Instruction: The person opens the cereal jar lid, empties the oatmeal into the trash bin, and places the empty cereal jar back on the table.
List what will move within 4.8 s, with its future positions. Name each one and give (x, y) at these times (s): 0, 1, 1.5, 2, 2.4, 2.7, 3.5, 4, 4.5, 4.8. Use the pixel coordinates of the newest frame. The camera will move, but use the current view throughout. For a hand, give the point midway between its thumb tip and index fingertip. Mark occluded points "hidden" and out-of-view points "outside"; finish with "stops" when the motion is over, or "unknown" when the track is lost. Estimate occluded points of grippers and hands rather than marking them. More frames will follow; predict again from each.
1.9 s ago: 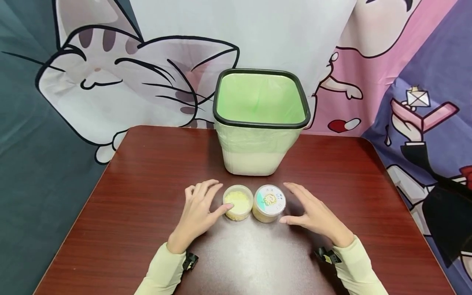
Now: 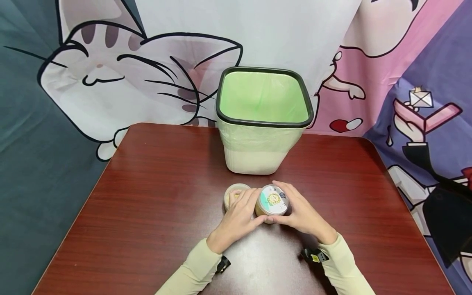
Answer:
clear plastic jar of yellow cereal: (271, 206) (279, 201) stops
round jar lid with printed label: (274, 199) (286, 193) (289, 193) (293, 199) (295, 201) (295, 201) (295, 202) (296, 202) (294, 204) (295, 200)
left hand: (265, 205) (276, 202) (282, 201) (284, 203) stops
right hand: (271, 200) (284, 197) (287, 196) (288, 202) (287, 201) (286, 201) (287, 205) (287, 205) (286, 206) (285, 201)

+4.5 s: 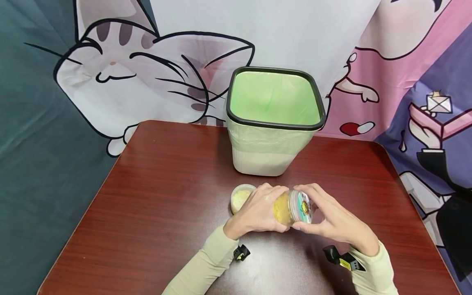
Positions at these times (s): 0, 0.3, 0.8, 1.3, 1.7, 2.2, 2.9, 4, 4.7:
right hand: (295, 210) (294, 204) (292, 189) (294, 193) (292, 194) (291, 199) (292, 198) (293, 211) (293, 205)

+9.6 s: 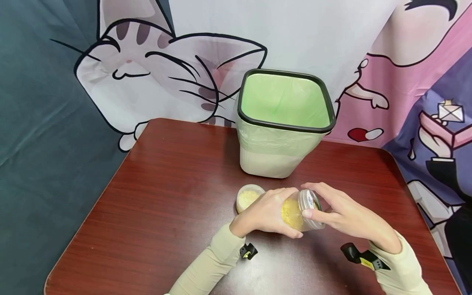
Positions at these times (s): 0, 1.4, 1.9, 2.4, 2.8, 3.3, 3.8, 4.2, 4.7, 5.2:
right hand: (304, 203) (303, 213) (306, 205) (305, 211) (304, 212) (305, 208) (305, 213) stops

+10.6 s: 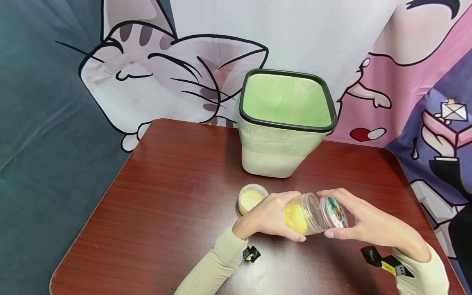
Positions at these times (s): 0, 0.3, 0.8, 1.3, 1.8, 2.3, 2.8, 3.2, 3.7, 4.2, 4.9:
clear plastic jar of yellow cereal: (303, 214) (303, 214) (304, 214) (304, 215) (304, 215) (305, 215) (305, 213) (305, 211) (303, 208) (300, 202) (296, 196)
round jar lid with printed label: (336, 213) (338, 215) (340, 215) (340, 216) (337, 216) (334, 218) (332, 219) (330, 221) stops
left hand: (305, 221) (306, 220) (306, 219) (306, 220) (306, 221) (307, 220) (307, 218) (307, 216) (305, 212) (301, 207) (296, 200)

